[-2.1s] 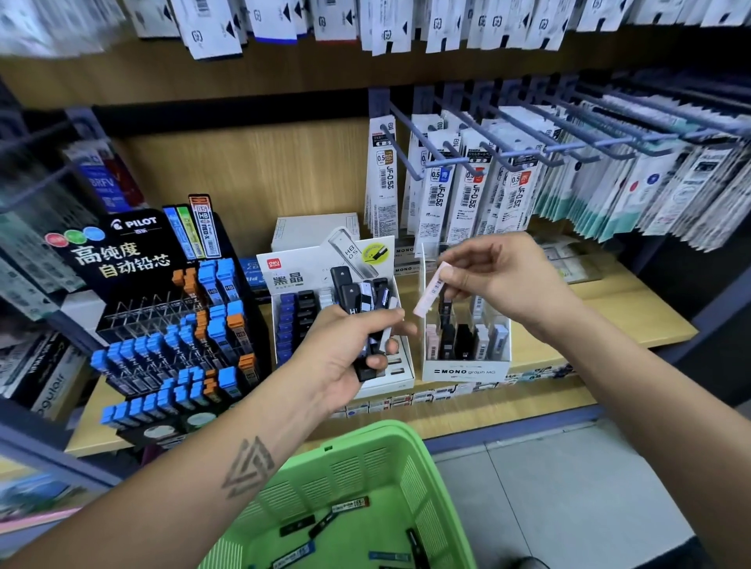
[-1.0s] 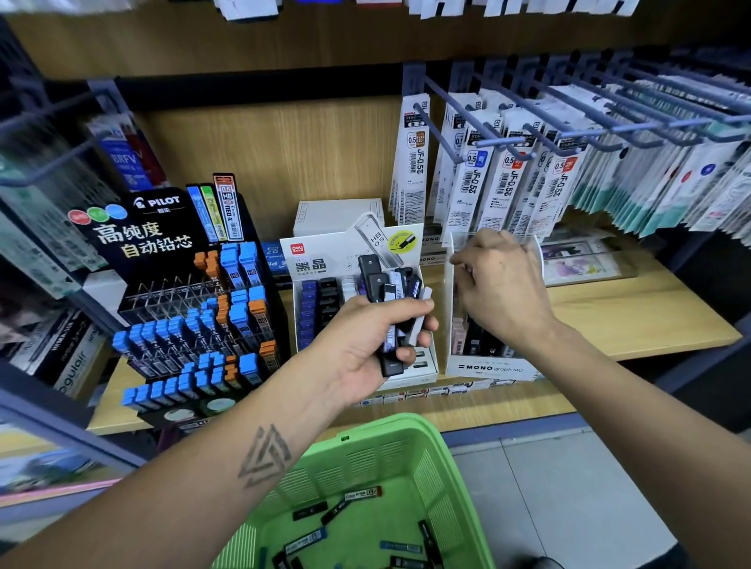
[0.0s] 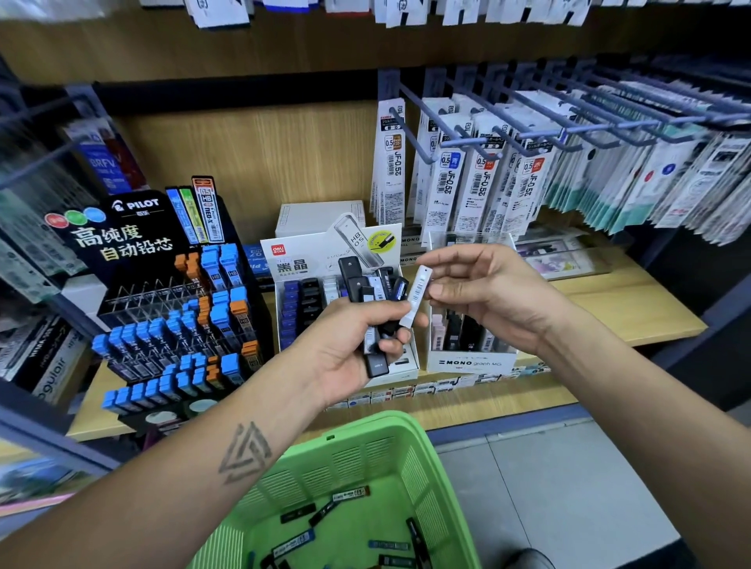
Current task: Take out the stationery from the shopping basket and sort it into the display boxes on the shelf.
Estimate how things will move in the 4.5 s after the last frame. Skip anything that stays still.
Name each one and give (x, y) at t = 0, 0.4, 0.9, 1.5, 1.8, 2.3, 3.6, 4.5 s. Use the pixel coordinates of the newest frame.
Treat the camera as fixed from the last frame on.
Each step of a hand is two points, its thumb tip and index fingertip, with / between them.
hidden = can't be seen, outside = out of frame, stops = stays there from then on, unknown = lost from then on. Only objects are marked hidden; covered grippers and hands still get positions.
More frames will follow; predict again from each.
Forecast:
bunch of pencil lead cases: (373, 305) (386, 307) (414, 309) (418, 315) (418, 315) (385, 325) (394, 321) (395, 330)
white lead case: (415, 296) (467, 283) (519, 288) (495, 293) hidden hidden hidden hidden
slim black lead case: (399, 290) (414, 296) (445, 306) (458, 308) (459, 316) (486, 302) (473, 291) hidden
left hand: (411, 314)/(420, 312) (432, 314)/(429, 313) (456, 313)/(466, 314) (461, 324)/(465, 330) (463, 330)/(470, 316) (426, 334)/(425, 332) (426, 337)/(432, 330) (430, 351)/(434, 345)
right hand: (433, 296)/(420, 266) (481, 275)/(481, 258) (524, 273)/(524, 265) (498, 279)/(490, 273) (458, 292)/(452, 291) (475, 279)/(480, 277) (475, 284)/(470, 274) (426, 308)/(420, 296)

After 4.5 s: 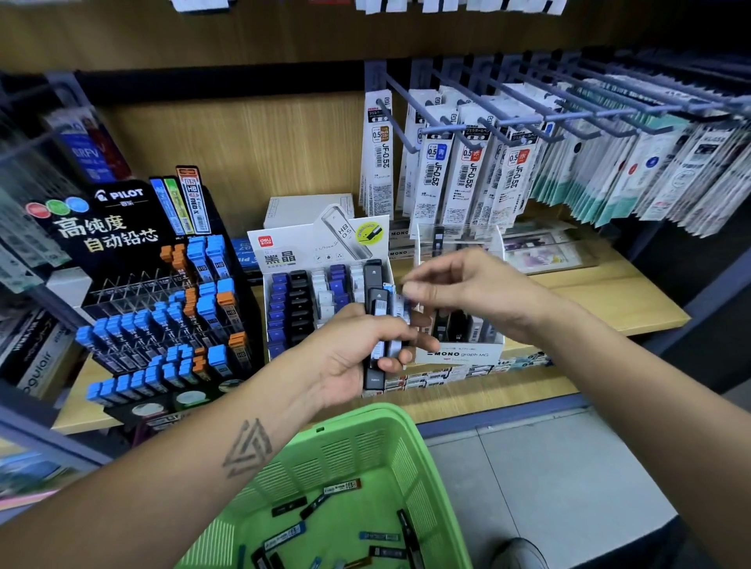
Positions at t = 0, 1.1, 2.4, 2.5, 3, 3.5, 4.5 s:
bunch of pencil lead cases: (381, 319) (367, 306) (380, 320) (380, 320) (375, 321) (384, 331) (412, 344)
slim black lead case with pale label: (398, 307) (413, 276) (456, 281) (457, 285) hidden hidden hidden
light blue lead case: hidden (388, 297) (398, 317) (400, 318) (397, 323) (453, 299) hidden
slim black lead case with blue-white label: hidden hidden (379, 317) (380, 317) (375, 321) (389, 331) (429, 347)
black HB 0.5 lead case: hidden hidden hidden hidden hidden (382, 363) (418, 366)
left hand: (415, 339)/(420, 334) (403, 317)/(402, 317) (414, 335)/(423, 331) (416, 336)/(425, 332) (414, 332)/(423, 329) (431, 335)/(425, 341) (436, 351)/(442, 340)
right hand: (411, 297)/(405, 285) (413, 293)/(408, 252) (457, 268)/(455, 259) (457, 271)/(456, 260) (405, 306)/(402, 301) (467, 284)/(465, 276) (437, 309)/(442, 312)

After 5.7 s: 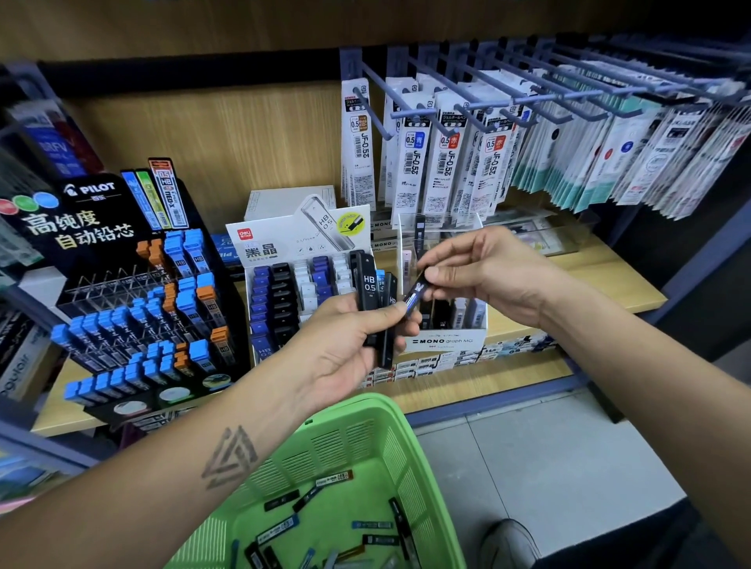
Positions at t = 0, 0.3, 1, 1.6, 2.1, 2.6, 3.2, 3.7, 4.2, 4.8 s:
bunch of pencil lead cases: (377, 314) (386, 318) (383, 311) (380, 309) (345, 292) (297, 277) (299, 277) (320, 288) (307, 286) (298, 283)
slim black lead case with blue-white label: (414, 296) (469, 262) (440, 276) hidden hidden hidden hidden hidden hidden hidden
black HB 0.5 lead case: (387, 328) (395, 330) (391, 321) (397, 312) (397, 276) (373, 280) (361, 274) hidden hidden hidden
black HB 0.5 lead case: (368, 298) (376, 308) (374, 304) (378, 311) (357, 295) (310, 276) (313, 276) (344, 291) (368, 285) (367, 284)
clear lead case with blue cap: hidden hidden hidden hidden (340, 278) (291, 273) (296, 277) (322, 288) (313, 286) (305, 284)
clear lead case with orange cap: hidden hidden hidden hidden (326, 283) (278, 279) (281, 281) (307, 289) (301, 287) (292, 285)
left hand: (406, 314)/(413, 307) (408, 313)/(419, 314) (405, 307)/(413, 317) (401, 312)/(414, 318) (362, 287)/(370, 296) (316, 290)/(324, 289) (317, 290)/(320, 289) (337, 300)/(350, 296) (320, 288)/(337, 288) (315, 286)/(328, 282)
right hand: (433, 281)/(422, 268) (485, 252)/(484, 237) (444, 269)/(442, 253) (407, 287)/(400, 268) (419, 251)/(413, 243) (381, 265)/(375, 255) (383, 269)/(366, 264) (350, 253)/(340, 240) (371, 264)/(363, 256) (364, 273)/(368, 275)

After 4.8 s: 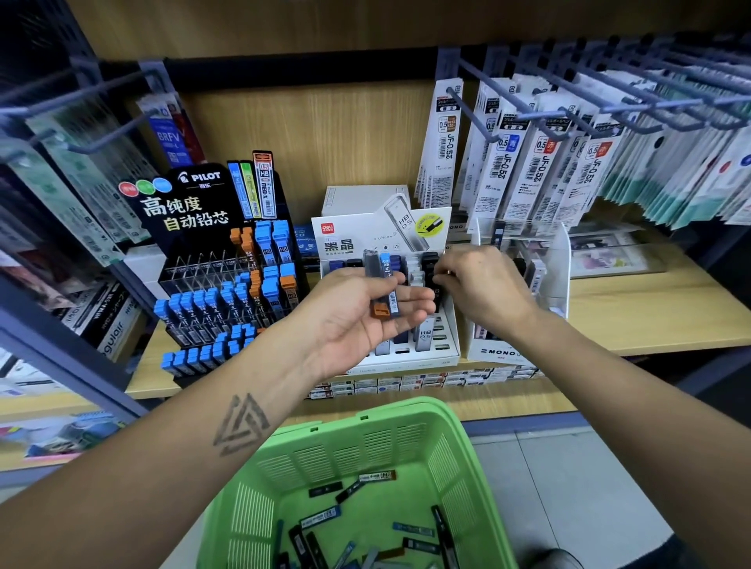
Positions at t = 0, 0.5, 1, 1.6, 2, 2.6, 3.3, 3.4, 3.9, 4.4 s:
bunch of pencil lead cases: (381, 282) (336, 296) (240, 301) (131, 306) (142, 322) hidden hidden hidden hidden hidden
clear lead case with blue cap: (388, 283) (347, 301) (222, 296) (191, 314) (214, 322) hidden hidden hidden hidden hidden
clear lead case with orange cap: (375, 283) (336, 293) (246, 296) (144, 300) (157, 319) (220, 321) (295, 307) (297, 318) (297, 336) (294, 334)
left hand: (398, 285)/(410, 283) (351, 299)/(360, 295) (155, 295)/(175, 289) (133, 316)/(154, 312) (146, 325)/(145, 320) (195, 325)/(211, 323) (250, 342)/(270, 321) (246, 355)/(277, 327) (238, 358)/(280, 324) (281, 444)/(305, 432)
right hand: (438, 276)/(440, 278) (348, 270)/(345, 265) (238, 272)/(227, 264) (199, 294)/(192, 290) (228, 327)/(221, 330) (225, 326)/(209, 320) (282, 305)/(273, 293) (285, 312)/(277, 299) (290, 312)/(294, 312) (348, 429)/(343, 436)

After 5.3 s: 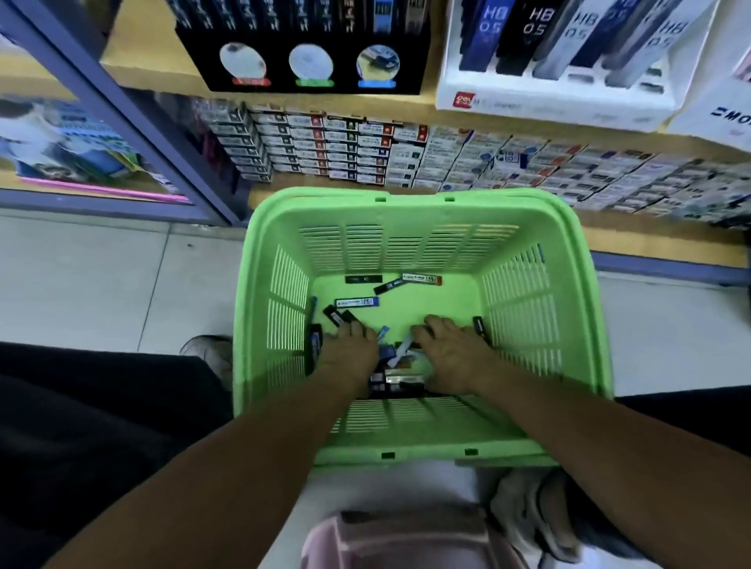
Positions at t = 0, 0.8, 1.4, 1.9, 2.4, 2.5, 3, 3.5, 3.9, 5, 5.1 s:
dark blue HB lead case: (382, 310) (382, 310) (382, 310) (382, 310) (382, 310) (382, 299) (395, 296) (391, 289) (379, 291) (499, 272) (506, 268)
bunch of pencil lead cases: hidden hidden hidden hidden hidden (399, 329) (410, 337) (422, 344) (402, 347) (410, 314) (415, 314)
left hand: (360, 386)/(360, 329) (370, 375)/(367, 319) (372, 350)/(349, 304) (383, 349)/(331, 300) (392, 349)/(355, 318) (400, 348)/(368, 321) (422, 306)/(404, 320) (414, 309)/(398, 315) (407, 313)/(397, 319) (458, 321)/(460, 286) (472, 321)/(479, 280)
right hand: (423, 387)/(413, 327) (461, 363)/(445, 331) (437, 334)/(456, 301) (413, 348)/(440, 300) (418, 341)/(438, 328) (417, 343)/(427, 337) (423, 334)/(418, 338) (417, 336)/(408, 332) (407, 339)/(401, 325) (494, 235)/(494, 229) (498, 230)/(496, 219)

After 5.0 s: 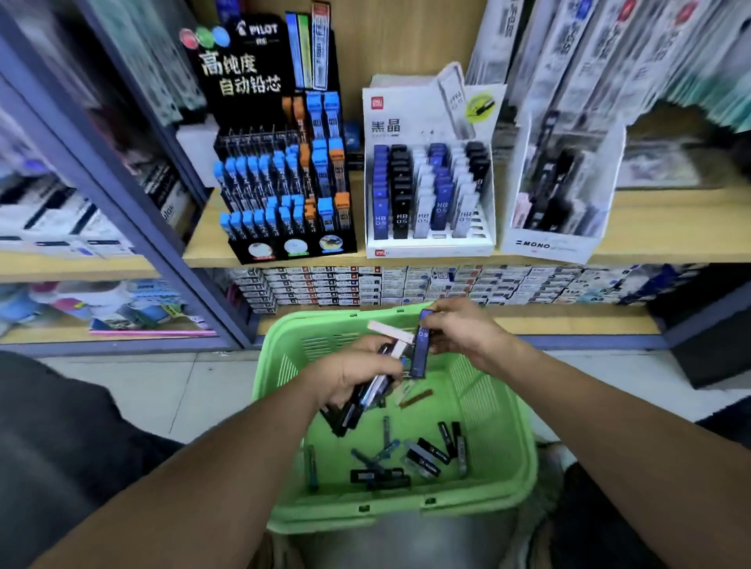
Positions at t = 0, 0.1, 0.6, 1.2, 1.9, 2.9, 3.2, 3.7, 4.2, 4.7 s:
dark blue HB lead case: (421, 345) (421, 340) (461, 318) (445, 312) (467, 190) (446, 197) hidden hidden hidden hidden
bunch of pencil lead cases: (371, 385) (372, 382) (382, 315) (391, 260) (405, 222) (406, 228) (412, 219) (397, 215) (293, 225) (208, 246)
clear lead case with blue cap: hidden hidden hidden hidden hidden (429, 209) (435, 200) (427, 197) (343, 148) (260, 158)
left hand: (402, 384)/(406, 362) (407, 379)/(414, 354) (413, 286)/(419, 272) (416, 242)/(406, 227) (436, 204)/(444, 171) (430, 205)/(442, 182) (445, 201)/(454, 184) (435, 191)/(447, 183) (323, 199)/(320, 182) (234, 213)/(233, 202)
right hand: (420, 323)/(419, 319) (418, 319)/(416, 312) (425, 326)/(420, 311) (392, 328)/(395, 323) (465, 176)/(470, 152) (445, 191)/(441, 189) (445, 162)/(439, 161) (446, 177)/(434, 169) (364, 123)/(364, 111) (269, 130)/(265, 126)

